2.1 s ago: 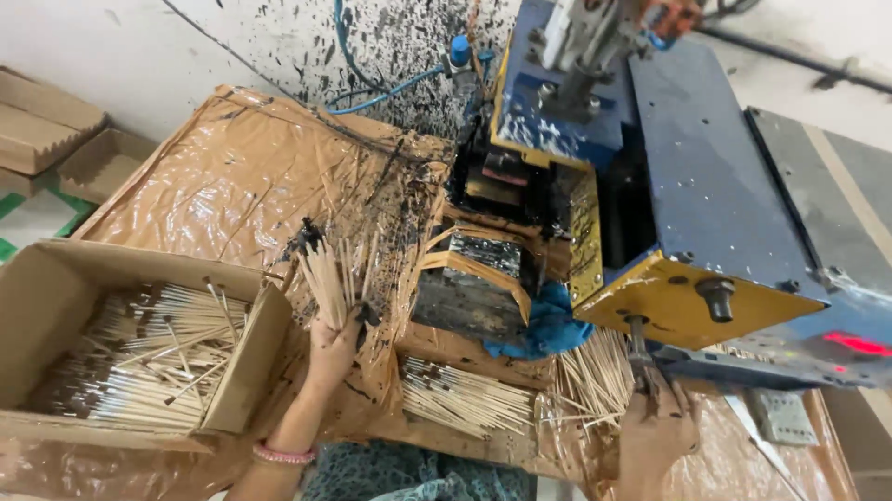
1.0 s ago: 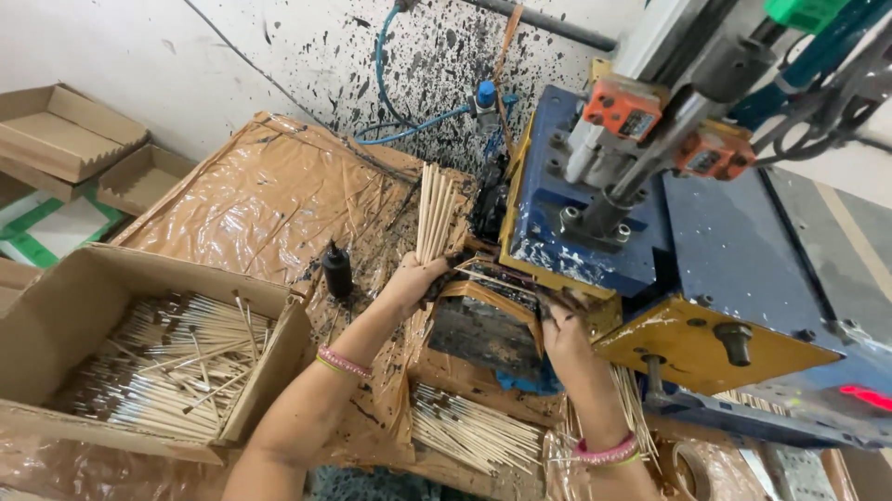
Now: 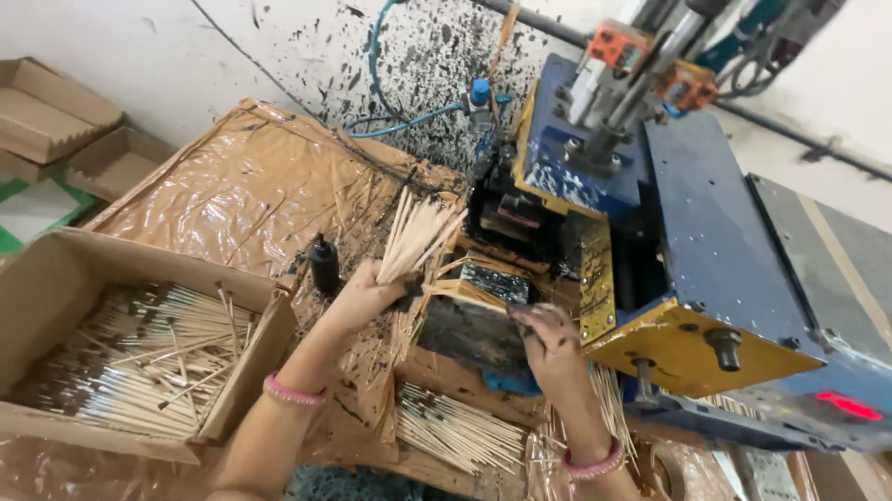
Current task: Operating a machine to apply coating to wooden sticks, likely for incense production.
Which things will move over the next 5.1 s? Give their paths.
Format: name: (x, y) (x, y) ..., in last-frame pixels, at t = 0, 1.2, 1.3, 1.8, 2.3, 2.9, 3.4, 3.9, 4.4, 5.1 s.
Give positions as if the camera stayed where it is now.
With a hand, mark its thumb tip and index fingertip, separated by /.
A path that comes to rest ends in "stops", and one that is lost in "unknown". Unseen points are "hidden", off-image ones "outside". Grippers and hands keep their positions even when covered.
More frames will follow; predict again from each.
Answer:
bundle of thin wooden brush sticks: (414, 239) (468, 387) (465, 367) (438, 204) (397, 230) (459, 333) (430, 202) (382, 301) (460, 423) (433, 203)
thin wooden brush stick: hidden (502, 387) (496, 371) (488, 270) (495, 284) hidden hidden hidden hidden hidden
thin wooden brush stick: hidden hidden hidden hidden hidden (492, 355) (492, 268) (501, 303) hidden hidden
left hand: (411, 289)/(422, 281) (430, 394)/(431, 391) (435, 379)/(433, 375) (445, 254)/(451, 254) (410, 272)/(420, 267) (434, 358)/(432, 357) (442, 249)/(441, 263) (379, 324)/(388, 318) (422, 406)/(413, 402) (442, 250)/(449, 252)
right hand: (530, 332)/(528, 312) (541, 404)/(550, 378) (537, 382)/(541, 365) (542, 313)/(530, 286) (558, 332)/(556, 317) (547, 370)/(548, 356) (547, 310)/(536, 283) (565, 350)/(563, 331) (512, 408)/(513, 384) (545, 316)/(538, 287)

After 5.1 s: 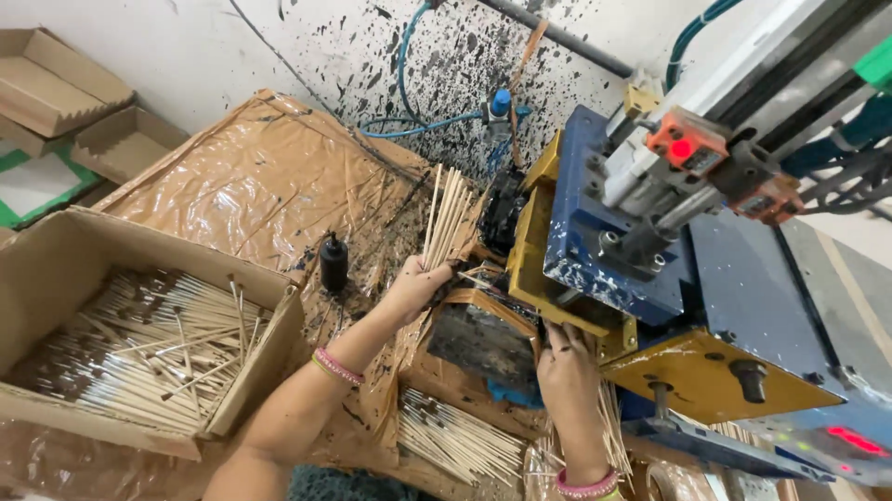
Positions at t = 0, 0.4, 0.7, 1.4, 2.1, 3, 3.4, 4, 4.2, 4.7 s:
bundle of thin wooden brush sticks: (446, 220) (367, 320) (366, 367) (452, 218) (338, 290) (451, 220) (424, 232) (462, 380) (414, 260) (440, 223)
thin wooden brush stick: (481, 285) (545, 346) hidden hidden hidden hidden hidden hidden hidden hidden
thin wooden brush stick: hidden hidden (416, 360) (501, 290) hidden hidden hidden hidden hidden hidden
thin wooden brush stick: hidden hidden hidden hidden (370, 281) (502, 291) (493, 290) hidden hidden hidden
thin wooden brush stick: hidden hidden hidden hidden hidden hidden hidden (479, 394) (473, 330) (480, 284)
left hand: (451, 267)/(458, 270) (364, 348)/(369, 344) (381, 390)/(388, 381) (454, 263)/(459, 266) (358, 329)/(363, 328) (456, 268)/(456, 275) (436, 275)/(438, 286) (432, 392)/(420, 392) (415, 309)/(415, 318) (452, 269)/(452, 276)
right hand: (553, 343)/(547, 313) (591, 400)/(591, 378) (585, 452)/(607, 429) (554, 333)/(543, 307) (634, 439)/(640, 430) (556, 338)/(548, 308) (553, 338)/(547, 319) (524, 410)/(528, 387) (540, 361)/(537, 349) (552, 344)/(547, 315)

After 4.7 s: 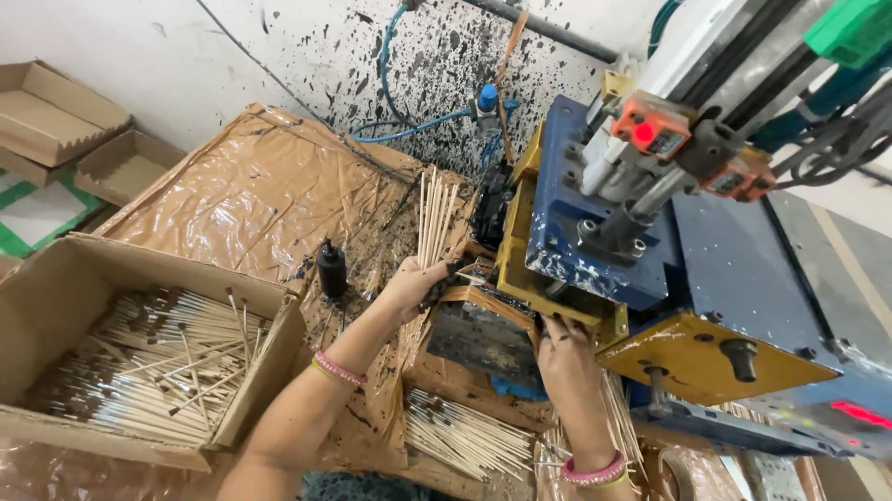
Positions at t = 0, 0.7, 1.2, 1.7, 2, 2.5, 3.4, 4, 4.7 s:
bundle of thin wooden brush sticks: (435, 220) (327, 317) (419, 239) (437, 218) (376, 306) (453, 403) (419, 227) (460, 388) (441, 216)
thin wooden brush stick: hidden (364, 314) (476, 304) (494, 285) (533, 332) hidden hidden hidden hidden
thin wooden brush stick: hidden hidden hidden hidden hidden (498, 401) (491, 287) hidden hidden
thin wooden brush stick: hidden hidden hidden hidden hidden hidden hidden (498, 401) (476, 280)
left hand: (449, 265)/(450, 272) (344, 359)/(354, 350) (423, 288)/(430, 286) (444, 260)/(446, 272) (368, 336)/(371, 327) (422, 403)/(415, 400) (434, 269)/(438, 281) (430, 401)/(437, 400) (454, 264)/(457, 273)
right hand: (551, 333)/(545, 305) (616, 435)/(631, 416) (534, 340)/(536, 320) (550, 325)/(547, 305) (581, 375)/(577, 355) (527, 412)/(533, 395) (552, 327)/(543, 308) (531, 415)/(540, 387) (553, 336)/(547, 308)

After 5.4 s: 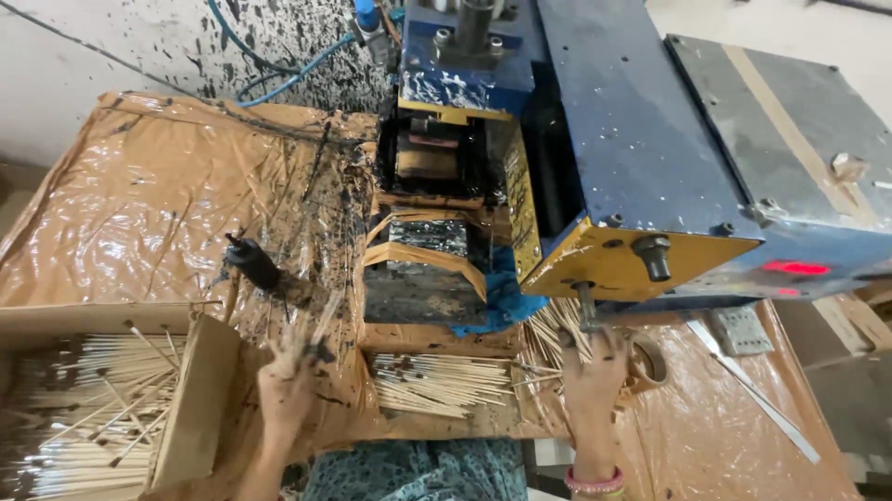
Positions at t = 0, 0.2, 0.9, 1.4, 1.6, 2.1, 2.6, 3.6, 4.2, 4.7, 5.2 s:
bundle of thin wooden brush sticks: (297, 341) (426, 350) (346, 166) (278, 253) (326, 310) (313, 171) (343, 166) (323, 197) (336, 168) (295, 295) (315, 187)
thin wooden brush stick: hidden (458, 336) (402, 223) hidden hidden hidden hidden hidden hidden hidden hidden
thin wooden brush stick: hidden hidden hidden (307, 239) (386, 300) (397, 232) (432, 219) hidden hidden hidden hidden
thin wooden brush stick: hidden hidden hidden hidden hidden hidden hidden (407, 251) (426, 220) hidden hidden
thin wooden brush stick: hidden hidden hidden hidden hidden hidden hidden hidden hidden (343, 289) (401, 241)
left hand: (317, 356)/(321, 349) (392, 358)/(383, 355) (379, 212)/(384, 219) (303, 296)/(306, 290) (344, 339)/(350, 334) (342, 229)/(346, 240) (368, 209)/(375, 224) (344, 244)/(351, 249) (365, 212)/(372, 225) (326, 332)/(335, 336) (340, 238)/(344, 251)
right hand: (567, 343)/(578, 321) (490, 346)/(490, 318) (496, 260)/(484, 235) (578, 319)/(576, 302) (570, 351)/(580, 323) (473, 258)/(460, 242) (496, 243)/(488, 222) (484, 273)/(473, 253) (492, 244)/(481, 222) (581, 342)/(591, 323) (477, 264)/(469, 246)

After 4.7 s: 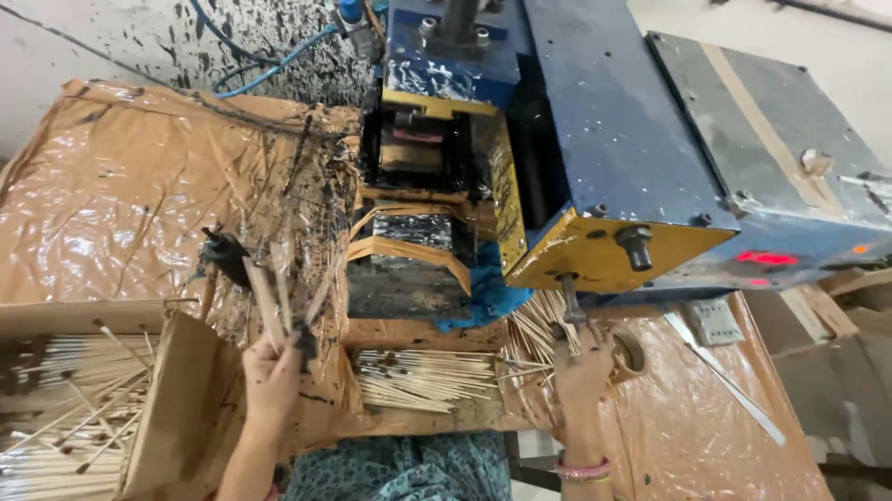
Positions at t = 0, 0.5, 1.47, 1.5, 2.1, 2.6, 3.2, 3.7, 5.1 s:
bundle of thin wooden brush sticks: (270, 299) (289, 188) (239, 274) (244, 280) (293, 178) (316, 167) (347, 316) (311, 165) (324, 201)
thin wooden brush stick: (321, 292) (380, 243) hidden hidden hidden hidden hidden hidden hidden
thin wooden brush stick: hidden hidden (283, 258) (291, 264) (379, 233) (404, 216) hidden hidden hidden
thin wooden brush stick: hidden hidden hidden hidden hidden hidden (380, 307) (390, 218) hidden
left hand: (304, 336)/(313, 340) (317, 240)/(322, 253) (264, 310)/(271, 313) (272, 316)/(278, 322) (322, 222)/(327, 241) (340, 208)/(350, 220) (333, 350)/(329, 361) (335, 208)/(341, 220) (322, 247)/(332, 255)
right hand: (560, 337)/(569, 319) (458, 264)/(449, 246) (580, 323)/(580, 313) (574, 324)/(577, 313) (453, 259)/(443, 241) (470, 238)/(459, 217) (512, 333)/(521, 305) (459, 242)/(440, 227) (468, 268)/(460, 253)

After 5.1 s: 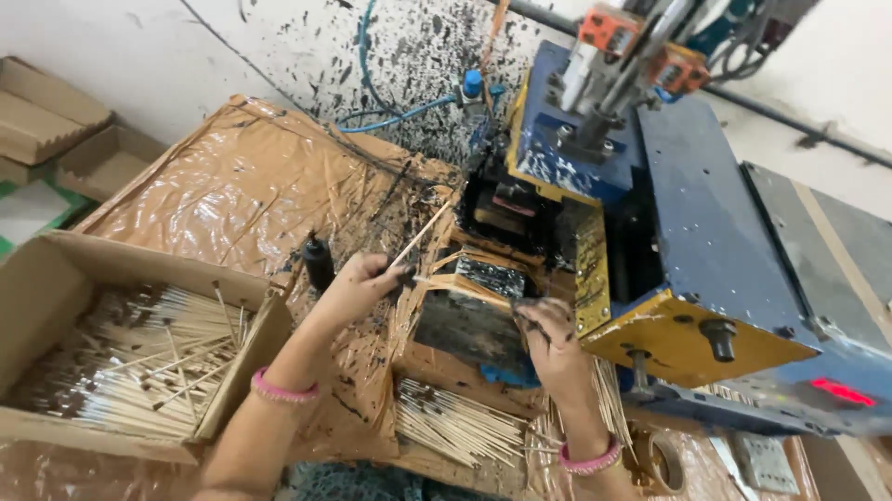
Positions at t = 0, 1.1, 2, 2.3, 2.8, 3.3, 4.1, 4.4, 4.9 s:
bundle of thin wooden brush sticks: hidden hidden hidden hidden hidden (118, 317) (88, 274) (375, 363) (371, 363)
thin wooden brush stick: hidden (453, 334) (462, 270) (481, 253) (409, 364) (385, 390) (565, 371) hidden hidden
left hand: (406, 275)/(412, 284) (406, 349)/(409, 353) (427, 253)/(417, 256) (395, 241)/(379, 240) (116, 321)/(135, 300) (75, 313)/(80, 308) (9, 341)/(1, 333) (348, 410)/(356, 391) (381, 389)/(375, 376)
right hand: (532, 326)/(528, 310) (588, 408)/(601, 387) (527, 317)/(519, 295) (538, 298)/(532, 288) (480, 401)/(473, 381) (462, 426)/(456, 403) (597, 437)/(608, 425) (446, 448)/(469, 397) (356, 377)/(360, 354)

